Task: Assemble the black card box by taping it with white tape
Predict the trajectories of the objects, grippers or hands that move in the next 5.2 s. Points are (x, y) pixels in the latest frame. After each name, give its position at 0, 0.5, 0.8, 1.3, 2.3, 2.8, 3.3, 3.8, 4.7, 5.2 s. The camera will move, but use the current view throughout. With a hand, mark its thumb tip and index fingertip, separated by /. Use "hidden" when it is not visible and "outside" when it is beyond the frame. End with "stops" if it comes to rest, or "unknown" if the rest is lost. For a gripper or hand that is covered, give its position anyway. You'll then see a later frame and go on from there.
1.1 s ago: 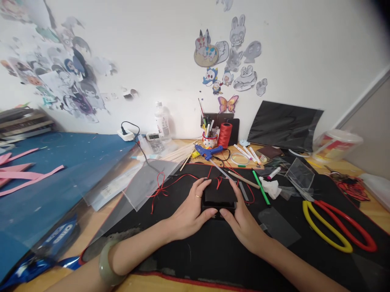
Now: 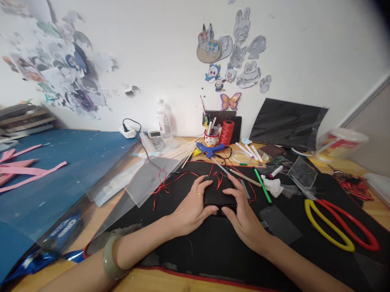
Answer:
left hand: (216, 207)/(212, 181) (216, 208)/(212, 182) (216, 206)/(213, 182) (216, 206)/(213, 181) (216, 206)/(212, 180) (217, 201)/(207, 174) (213, 194)/(215, 178) (213, 194)/(215, 178) (215, 197)/(214, 178) (222, 205)/(213, 175)
right hand: (225, 205)/(223, 193) (227, 205)/(226, 199) (227, 205)/(226, 199) (227, 205)/(226, 198) (226, 203)/(223, 191) (227, 203)/(222, 191) (227, 203)/(228, 182) (230, 202)/(239, 177) (226, 202)/(230, 177) (227, 203)/(229, 178)

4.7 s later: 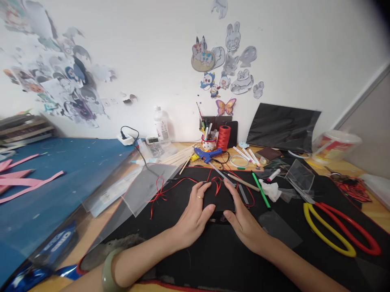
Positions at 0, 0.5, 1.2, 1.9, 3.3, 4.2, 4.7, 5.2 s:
left hand: (212, 204)/(211, 184) (219, 212)/(210, 181) (221, 212)/(211, 181) (226, 224)/(209, 180) (224, 218)/(208, 179) (223, 214)/(214, 183) (221, 212)/(216, 184) (220, 212)/(216, 184)
right hand: (224, 209)/(227, 182) (225, 209)/(226, 183) (224, 207)/(226, 183) (224, 208)/(226, 183) (222, 209)/(211, 198) (227, 209)/(220, 200) (226, 209)/(221, 197) (226, 210)/(219, 198)

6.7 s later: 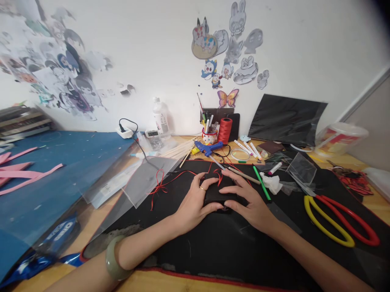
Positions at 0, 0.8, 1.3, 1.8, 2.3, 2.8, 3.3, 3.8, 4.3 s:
left hand: (222, 205)/(217, 180) (222, 204)/(212, 173) (222, 205)/(204, 167) (222, 204)/(204, 167) (222, 203)/(210, 168) (222, 204)/(216, 177) stops
right hand: (225, 201)/(220, 193) (226, 201)/(219, 192) (228, 200)/(218, 187) (229, 198)/(218, 183) (230, 199)/(218, 188) unknown

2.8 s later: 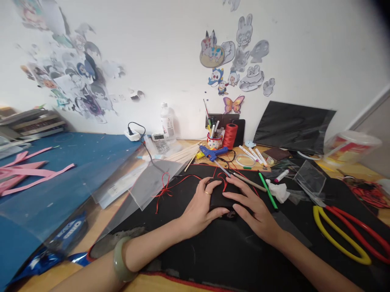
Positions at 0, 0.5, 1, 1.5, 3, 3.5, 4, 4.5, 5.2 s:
left hand: (228, 210)/(221, 182) (226, 208)/(222, 184) (224, 207)/(221, 184) (223, 206)/(221, 185) (225, 208)/(221, 184) (224, 210)/(220, 184) (224, 208)/(221, 187) (223, 204)/(220, 187) (222, 204)/(219, 188)

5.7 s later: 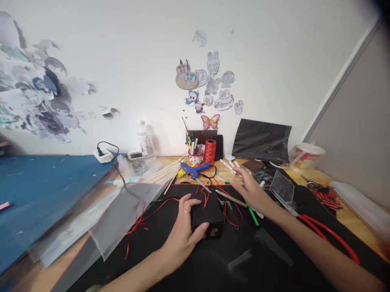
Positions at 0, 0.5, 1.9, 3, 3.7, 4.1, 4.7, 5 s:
black card box: (207, 215) (207, 218) (206, 243) (206, 243) (203, 226) (207, 227) (209, 233) (208, 240)
white tape roll: (226, 175) (222, 175) (217, 191) (254, 199) (272, 215) (269, 235) (249, 258) (240, 272)
left hand: (202, 221)/(199, 204) (202, 230)/(199, 210) (228, 206)/(228, 208) (221, 202)/(222, 202) (192, 219)/(200, 212) (205, 223)/(212, 220) (200, 222)/(211, 220) (202, 229)/(213, 227)
right hand: (231, 182)/(231, 171) (219, 173)/(219, 170) (234, 195)/(217, 187) (225, 204)/(215, 188) (241, 217)/(243, 216) (233, 229)/(233, 229) (224, 226)/(227, 232) (223, 230)/(227, 237)

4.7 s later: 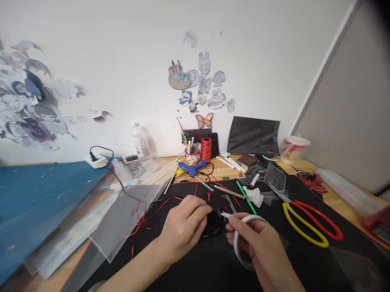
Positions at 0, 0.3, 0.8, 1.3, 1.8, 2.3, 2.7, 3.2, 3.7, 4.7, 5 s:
black card box: (213, 223) (213, 229) (215, 235) (214, 238) (212, 239) (209, 241) (201, 232) (196, 231) (198, 232) (209, 227) (216, 222)
white tape roll: (251, 241) (244, 254) (238, 267) (235, 269) (233, 267) (230, 231) (234, 224) (230, 222) (244, 206) (258, 198) (254, 198)
left hand: (204, 214)/(214, 211) (206, 220)/(217, 216) (210, 229)/(219, 228) (211, 228)/(220, 226) (212, 233)/(220, 227) (211, 223)/(213, 219) (220, 207)/(223, 209) (221, 208)/(219, 216) (216, 199)/(215, 209) (217, 190)/(225, 209) (208, 185)/(221, 175)
right hand: (227, 215)/(230, 220) (226, 218)/(230, 225) (224, 223)/(227, 234) (222, 224)/(225, 235) (226, 230)/(226, 227) (220, 215)/(220, 216) (220, 211)/(222, 212) (222, 211)/(222, 211) (219, 215)/(218, 218) (255, 202)/(254, 205) (253, 189)/(245, 203)

